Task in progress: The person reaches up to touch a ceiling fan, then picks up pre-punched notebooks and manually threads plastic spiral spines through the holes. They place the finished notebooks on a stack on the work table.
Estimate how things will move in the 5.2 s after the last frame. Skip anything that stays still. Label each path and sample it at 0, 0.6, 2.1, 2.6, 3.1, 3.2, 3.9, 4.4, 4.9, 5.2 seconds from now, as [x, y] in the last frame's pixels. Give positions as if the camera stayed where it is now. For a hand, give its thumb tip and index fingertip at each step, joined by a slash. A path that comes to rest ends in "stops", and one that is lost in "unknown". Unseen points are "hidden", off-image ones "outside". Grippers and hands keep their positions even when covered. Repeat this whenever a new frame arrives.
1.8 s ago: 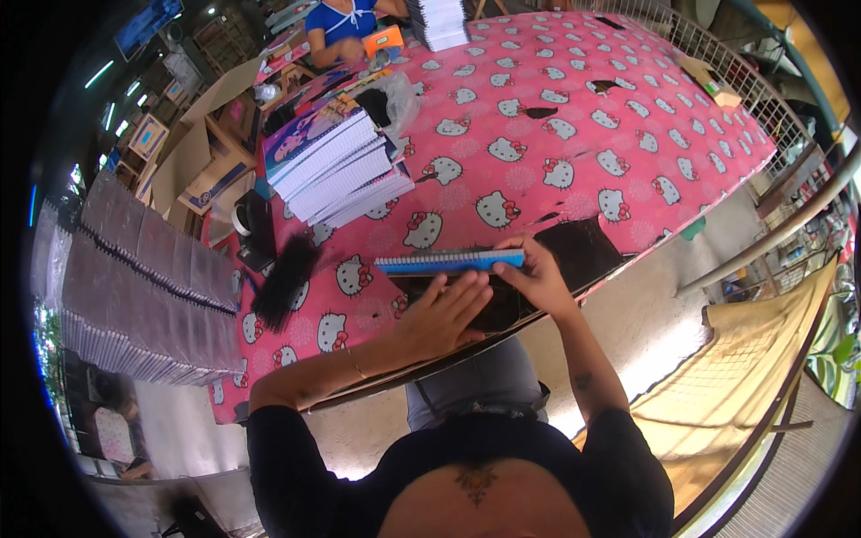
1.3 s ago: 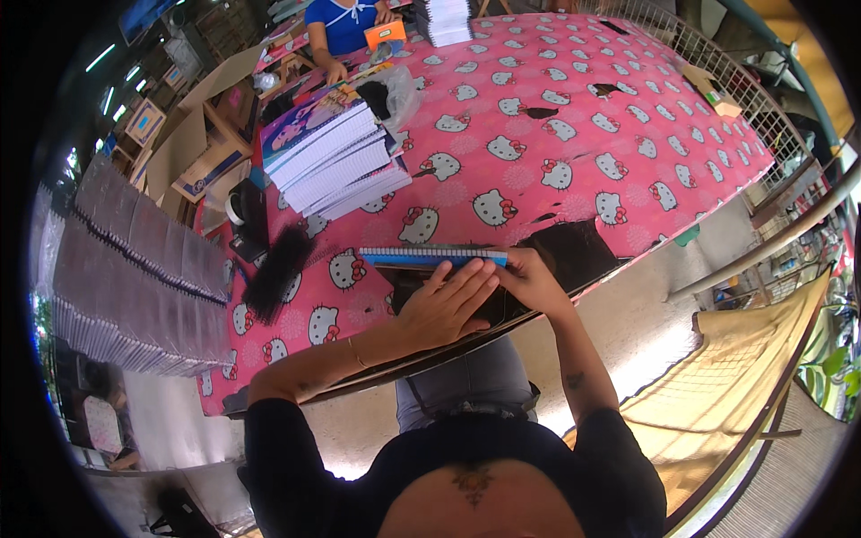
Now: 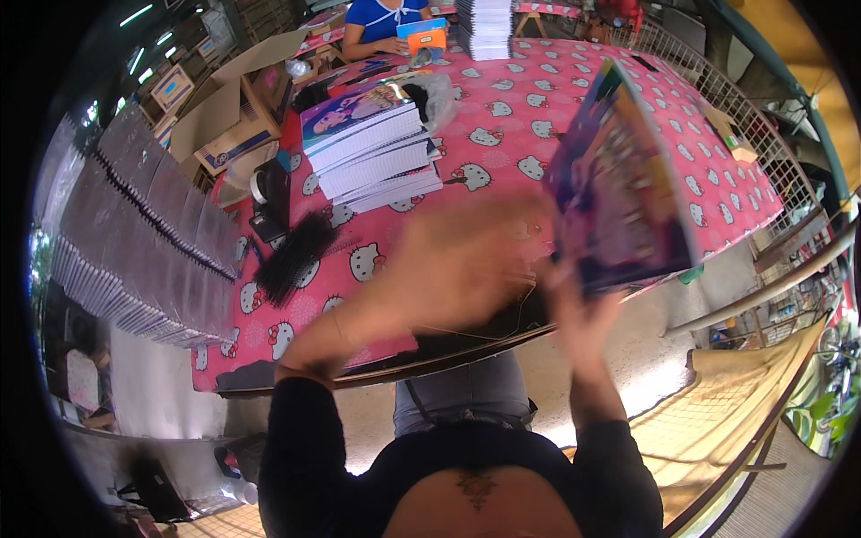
purple and blue illustrated notebook: [619, 182] [586, 214] stops
purple and blue illustrated notebook: [355, 109] [370, 94] [467, 265] [479, 262] [479, 262] [482, 262] [485, 264] [481, 267] stops
black plastic spiral coil: [554, 175] [556, 210] [556, 224] stops
black plastic spiral coil: hidden hidden hidden hidden [359, 250] [382, 258] [379, 258] [391, 263] [399, 257] [405, 258]
left hand: [469, 199]/[469, 171] [350, 105]/[349, 96] [427, 265]/[417, 237] [318, 241]/[312, 235] [369, 250]/[366, 236] [390, 257]/[389, 242] [407, 271]/[407, 250] [446, 301]/[416, 254] [447, 301]/[432, 244] [457, 299]/[445, 241]
right hand: [560, 255]/[590, 213] [603, 228]/[607, 206] [497, 282]/[519, 247] [575, 245]/[589, 219] [472, 269]/[472, 245] [433, 265]/[432, 251] [430, 260]/[431, 255] [451, 262]/[444, 252] [477, 266]/[466, 254] [473, 269]/[465, 251]

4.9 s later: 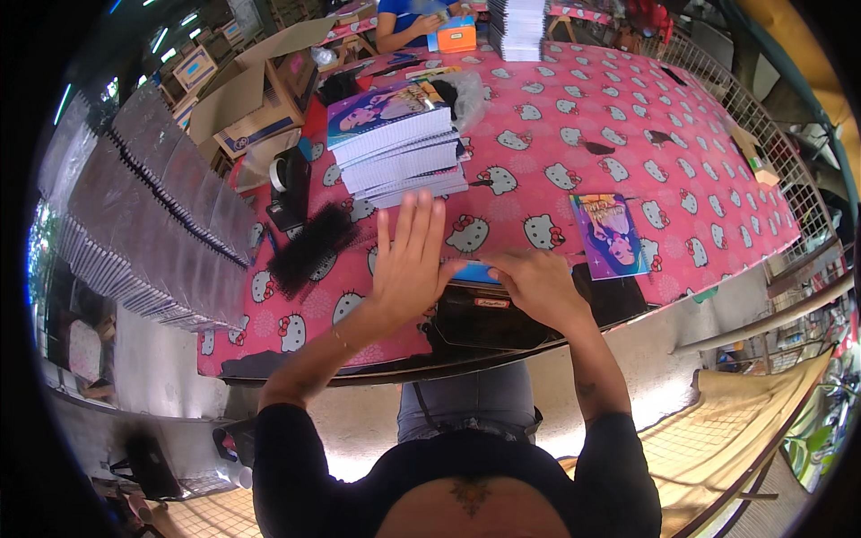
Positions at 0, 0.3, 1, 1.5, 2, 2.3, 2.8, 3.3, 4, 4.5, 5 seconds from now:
purple and blue illustrated notebook: [498, 274] [495, 274] [490, 275] [476, 277] [471, 276] [472, 273] [470, 275] [474, 277] [470, 275] [489, 265] [609, 233]
black plastic spiral coil: [420, 258] [427, 260] [444, 266] [430, 262] [442, 262] [461, 261] [463, 264] [472, 267] [467, 268] [491, 255] [580, 230]
left hand: [465, 307]/[455, 248] [476, 305]/[469, 246] [491, 300]/[486, 242] [501, 307]/[491, 251] [516, 315]/[523, 258] [521, 322]/[522, 264] [529, 326]/[522, 268] [532, 300]/[525, 265] [506, 292]/[520, 274] [511, 273]/[535, 248] [399, 183]/[401, 161]
right hand: [500, 275]/[490, 262] [496, 277]/[489, 258] [523, 284]/[534, 261] [522, 291]/[526, 275] [527, 292]/[520, 277] [525, 293]/[520, 278] [524, 295]/[519, 279] [536, 297]/[531, 275] [541, 289]/[541, 277] [553, 285]/[552, 266] [611, 280]/[601, 261]

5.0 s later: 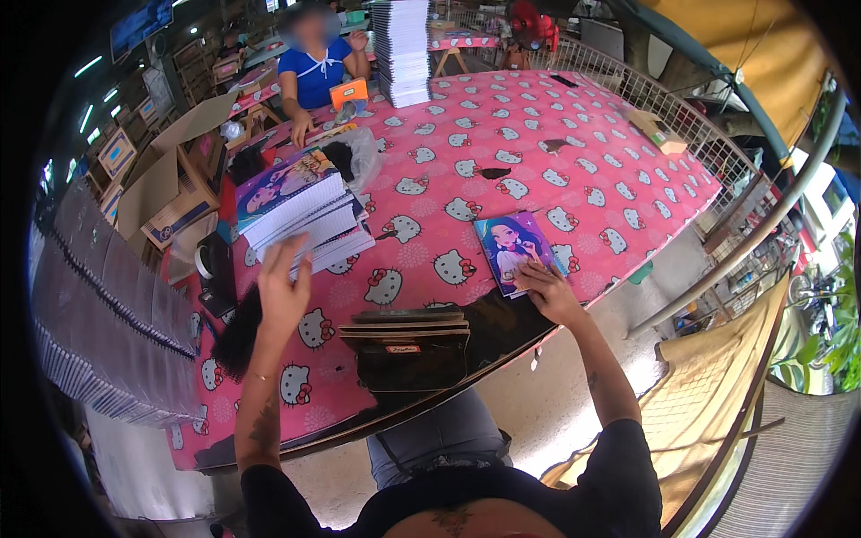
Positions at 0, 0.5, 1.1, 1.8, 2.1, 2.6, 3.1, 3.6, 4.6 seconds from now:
purple and blue illustrated notebook: [285, 184] [281, 178] [461, 299] [405, 325] [416, 324] stops
black plastic spiral coil: hidden hidden hidden hidden hidden hidden [323, 346] [325, 337] [326, 321]
left hand: [306, 254]/[304, 233] [265, 212]/[266, 200] [411, 290]/[429, 274] [350, 335]/[336, 309] [292, 329]/[282, 314] [269, 318]/[262, 314] [337, 337]/[330, 323] [336, 335]/[330, 336] [361, 338]/[346, 304]
right hand: [533, 292]/[518, 278] [529, 285]/[523, 259] [468, 322]/[468, 308] [444, 336]/[456, 292] [449, 331]/[457, 302] [453, 324]/[457, 294] [363, 328]/[358, 316] [362, 324]/[362, 316] [375, 323]/[372, 315]

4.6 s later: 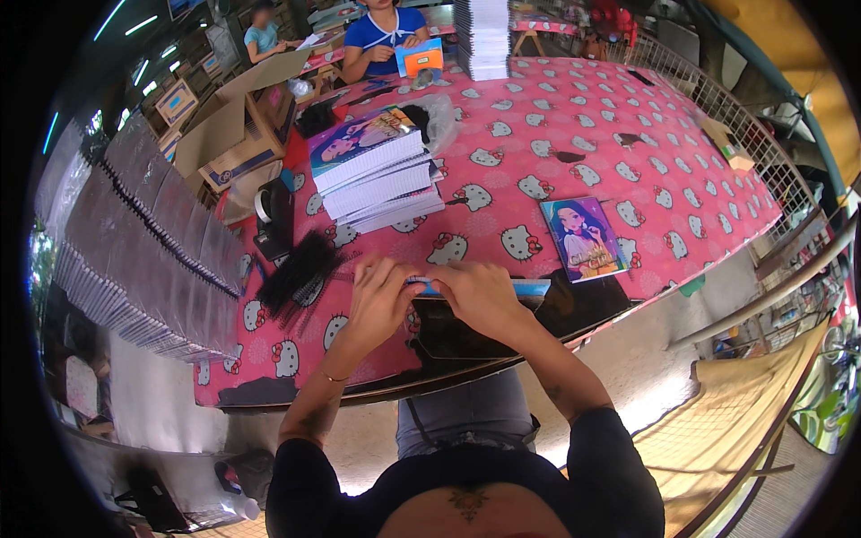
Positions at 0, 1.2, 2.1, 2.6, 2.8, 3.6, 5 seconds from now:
purple and blue illustrated notebook: [479, 286] [491, 289] [472, 292] [467, 289] [472, 287] [472, 288] [584, 237]
black plastic spiral coil: [386, 276] [434, 283] [431, 282] [447, 280] [457, 279] [463, 280] [554, 241]
left hand: [419, 297]/[409, 262] [460, 327]/[447, 273] [485, 311]/[476, 260] [489, 320]/[480, 266] [498, 327]/[493, 274] [504, 296]/[498, 278] [359, 161]/[363, 146]
right hand: [438, 284]/[435, 276] [476, 292]/[468, 268] [501, 295]/[510, 272] [501, 301]/[497, 292] [504, 300]/[498, 291] [526, 289]/[518, 280] [602, 236]/[610, 222]

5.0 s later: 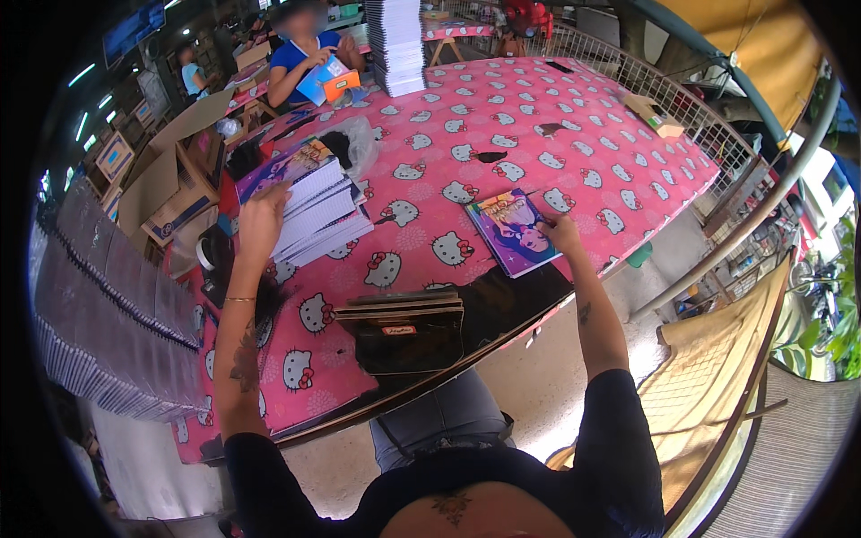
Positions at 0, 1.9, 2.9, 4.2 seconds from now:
purple and blue illustrated notebook: [285, 169] [461, 282] [395, 305] [395, 305]
left hand: [284, 196]/[286, 182] [421, 280]/[433, 264] [262, 322]/[257, 315] [316, 324]/[314, 313]
right hand: [535, 227]/[541, 212] [469, 305]/[463, 284] [467, 206]/[484, 197] [404, 310]/[395, 289]

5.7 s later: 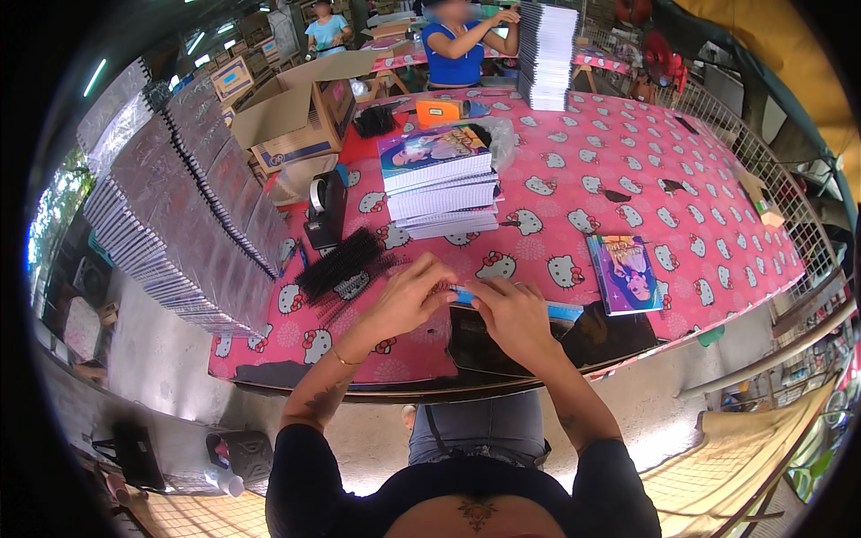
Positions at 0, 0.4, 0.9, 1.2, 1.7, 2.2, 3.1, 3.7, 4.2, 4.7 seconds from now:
purple and blue illustrated notebook: [515, 304] [514, 303] [520, 303] [522, 303] [519, 309] [501, 305] [488, 296] [493, 299] [610, 247] [622, 271]
black plastic spiral coil: [417, 278] [431, 282] [466, 290] [474, 288] [487, 296] [489, 293] [499, 288] [498, 291] [628, 241] [596, 270]
left hand: [450, 294]/[448, 283] [482, 327]/[456, 280] [498, 339]/[493, 291] [508, 343]/[506, 291] [516, 343]/[515, 291] [517, 340]/[522, 285] [544, 339]/[542, 281] [536, 310]/[537, 303] [478, 186]/[482, 162] [429, 169]/[432, 156]
right hand: [483, 302]/[477, 290] [485, 301]/[477, 284] [527, 306]/[515, 291] [527, 304]/[515, 288] [554, 316]/[569, 274] [534, 318]/[534, 306] [529, 318]/[530, 314] [553, 309]/[551, 301] [647, 294]/[647, 273] [614, 310]/[619, 287]

